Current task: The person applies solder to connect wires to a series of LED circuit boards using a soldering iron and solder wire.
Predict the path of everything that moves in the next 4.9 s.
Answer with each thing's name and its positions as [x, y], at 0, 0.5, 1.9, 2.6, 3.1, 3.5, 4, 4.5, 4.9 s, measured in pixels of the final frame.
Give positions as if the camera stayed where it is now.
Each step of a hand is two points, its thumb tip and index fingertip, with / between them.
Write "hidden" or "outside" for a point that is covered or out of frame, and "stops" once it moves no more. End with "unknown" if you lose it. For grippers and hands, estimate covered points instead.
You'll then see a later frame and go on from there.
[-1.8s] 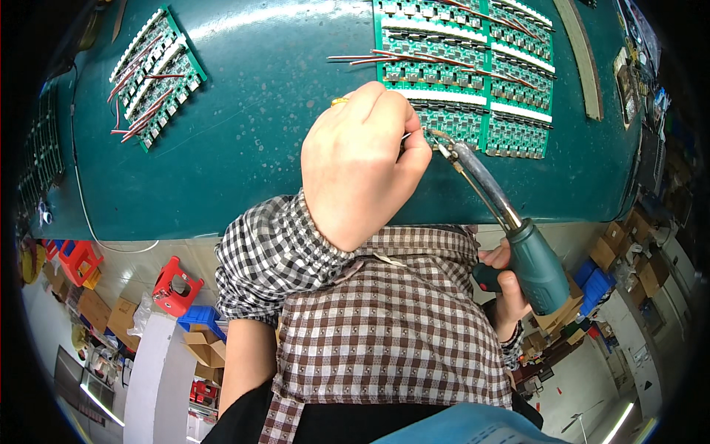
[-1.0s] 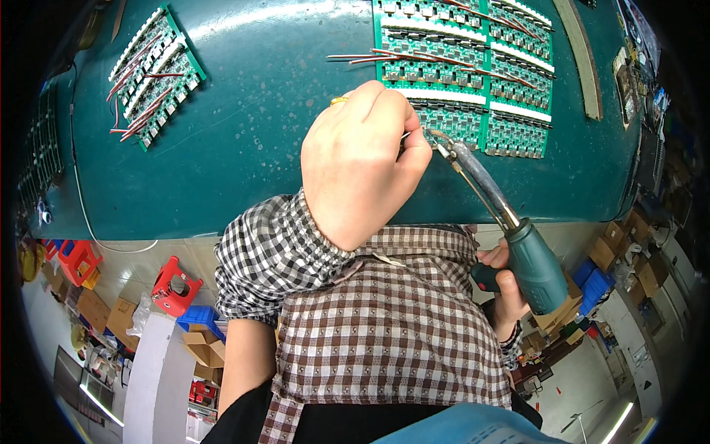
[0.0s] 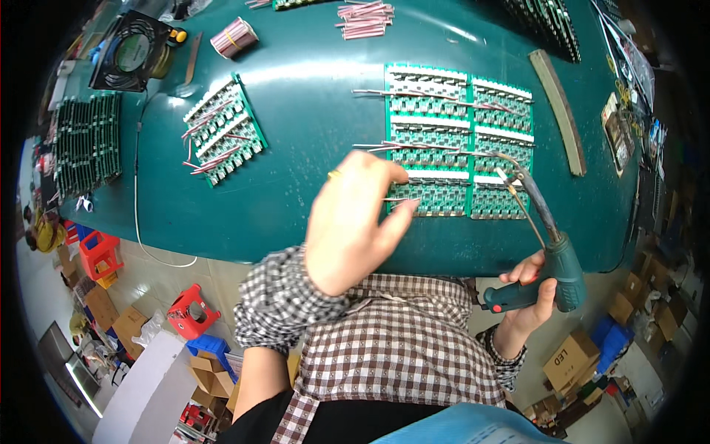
green soldering gun: [558, 250] [569, 246] [556, 258] [547, 272] [541, 274] [536, 275] [522, 278] [516, 278] [513, 278]
short red, white and black wire: hidden [361, 48] [356, 152] hidden hidden [419, 195] [418, 195] hidden hidden
left hand: [401, 197]/[398, 181] [357, 51]/[345, 47] [346, 156]/[344, 151] [415, 190]/[412, 188] [416, 191]/[415, 191] stops
right hand: [555, 284]/[537, 253] [567, 278]/[546, 251] [552, 290]/[532, 262] [536, 304]/[530, 268] [530, 307]/[519, 275] [524, 307]/[512, 284] [501, 314]/[503, 293] [497, 309]/[496, 292] [494, 307]/[495, 291]

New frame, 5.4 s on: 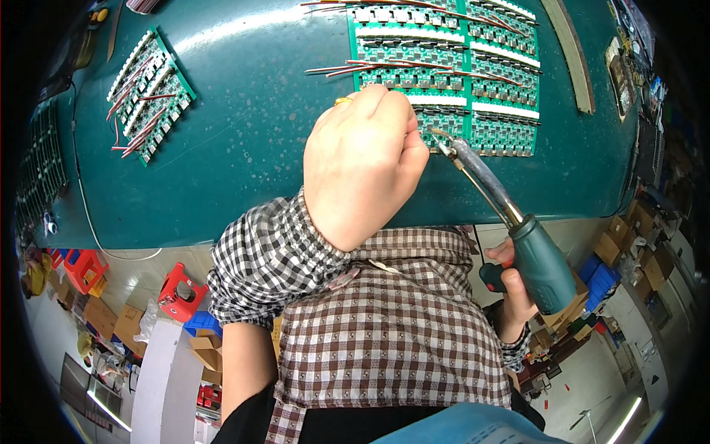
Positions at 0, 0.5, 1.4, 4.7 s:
right hand: [507, 272]/[504, 247] [507, 271]/[504, 247] [504, 272]/[510, 232] [503, 272]/[510, 230]

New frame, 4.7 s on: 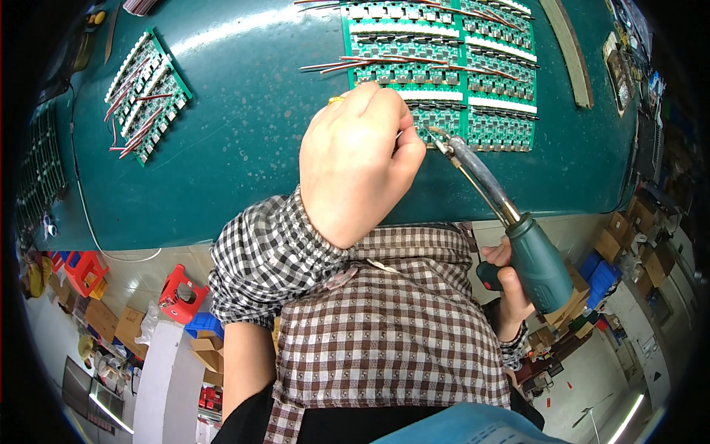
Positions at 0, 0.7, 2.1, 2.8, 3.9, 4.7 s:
green soldering gun: [524, 233] [521, 233] [536, 231] [600, 173] [591, 157] [586, 140]
green circuit board panel: [404, 54] [404, 54] [404, 54] [404, 54] [337, 67] hidden
short red, white and black wire: hidden hidden hidden [377, 136] [338, 156] [645, 262]
short red, white and black wire: [398, 135] [398, 138] hidden [398, 140] [362, 145] [668, 332]
right hand: [503, 269]/[510, 226] [487, 274]/[513, 229] [514, 272]/[512, 237] [602, 195]/[577, 166] [594, 181]/[570, 151] [589, 157]/[570, 137]

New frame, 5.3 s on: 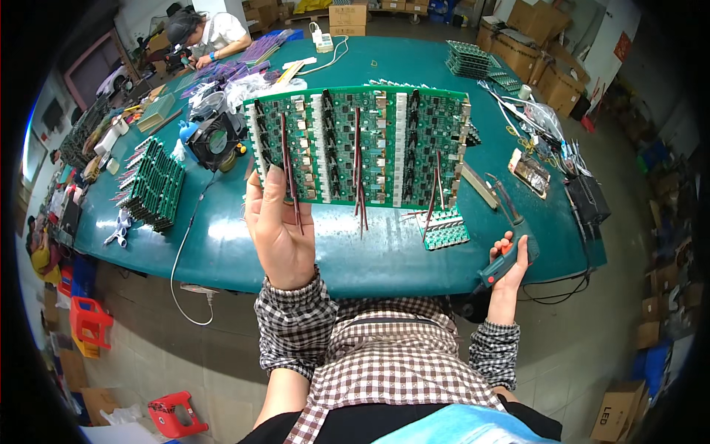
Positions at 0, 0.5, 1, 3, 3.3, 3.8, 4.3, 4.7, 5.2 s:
green circuit board panel: [358, 148] [392, 182] [377, 221] [369, 215] stops
short red, white and black wire: [434, 194] [437, 240] [377, 279] [349, 259] stops
short red, white and black wire: [440, 186] [446, 224] [392, 272] [364, 255] stops
short red, white and black wire: hidden hidden hidden hidden hidden hidden hidden [339, 155] [366, 204]
left hand: [269, 176]/[266, 160] [307, 187]/[319, 170] [334, 189]/[334, 184] [319, 186]/[317, 174] [311, 172]/[308, 162] [335, 169]/[329, 165] [335, 163]/[331, 160] [338, 158]/[333, 155] [363, 207]/[359, 204]

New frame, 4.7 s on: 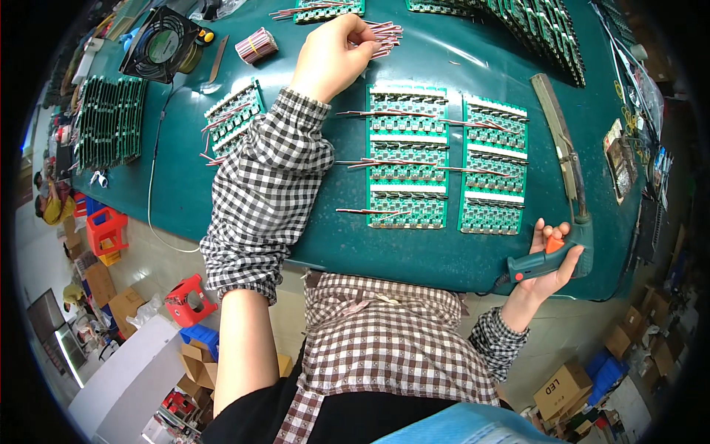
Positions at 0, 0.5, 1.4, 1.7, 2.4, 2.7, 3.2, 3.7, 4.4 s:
green soldering gun: [581, 229] [583, 227] [565, 261] [563, 265] [547, 278] [533, 277] [515, 276] [508, 277] [508, 275]
short red, white and black wire: [377, 40] [408, 145] [401, 209] [406, 208] [416, 206] [417, 206] [422, 204] stops
left hand: [374, 44]/[367, 39] [401, 151]/[396, 140] [391, 228]/[404, 214] [398, 218]/[412, 212] [416, 203]/[415, 201] [419, 202]/[416, 201] [424, 202]/[421, 199] stops
right hand: [582, 251]/[564, 228] [584, 250]/[566, 225] [563, 297]/[547, 264] [561, 299]/[544, 268] [536, 309]/[530, 271] [523, 305]/[519, 274] [501, 305]/[504, 275] [491, 303]/[489, 288] [491, 300]/[490, 289]

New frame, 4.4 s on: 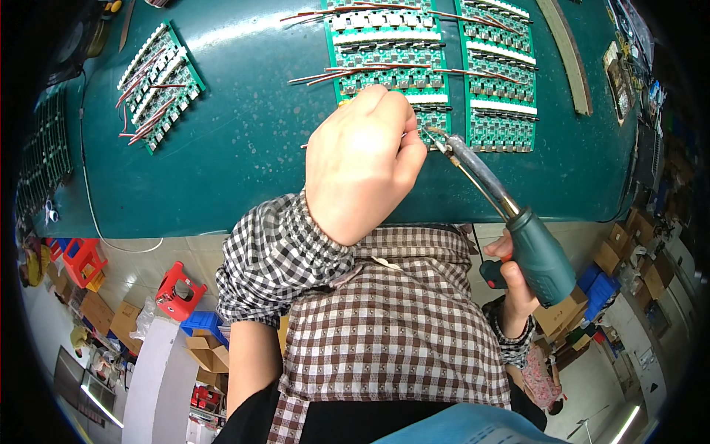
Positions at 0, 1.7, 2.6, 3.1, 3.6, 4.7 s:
right hand: [507, 265]/[500, 243] [511, 264]/[506, 235] [506, 263]/[511, 221] [505, 261]/[511, 221] [507, 264]/[511, 222] [505, 264]/[504, 230]

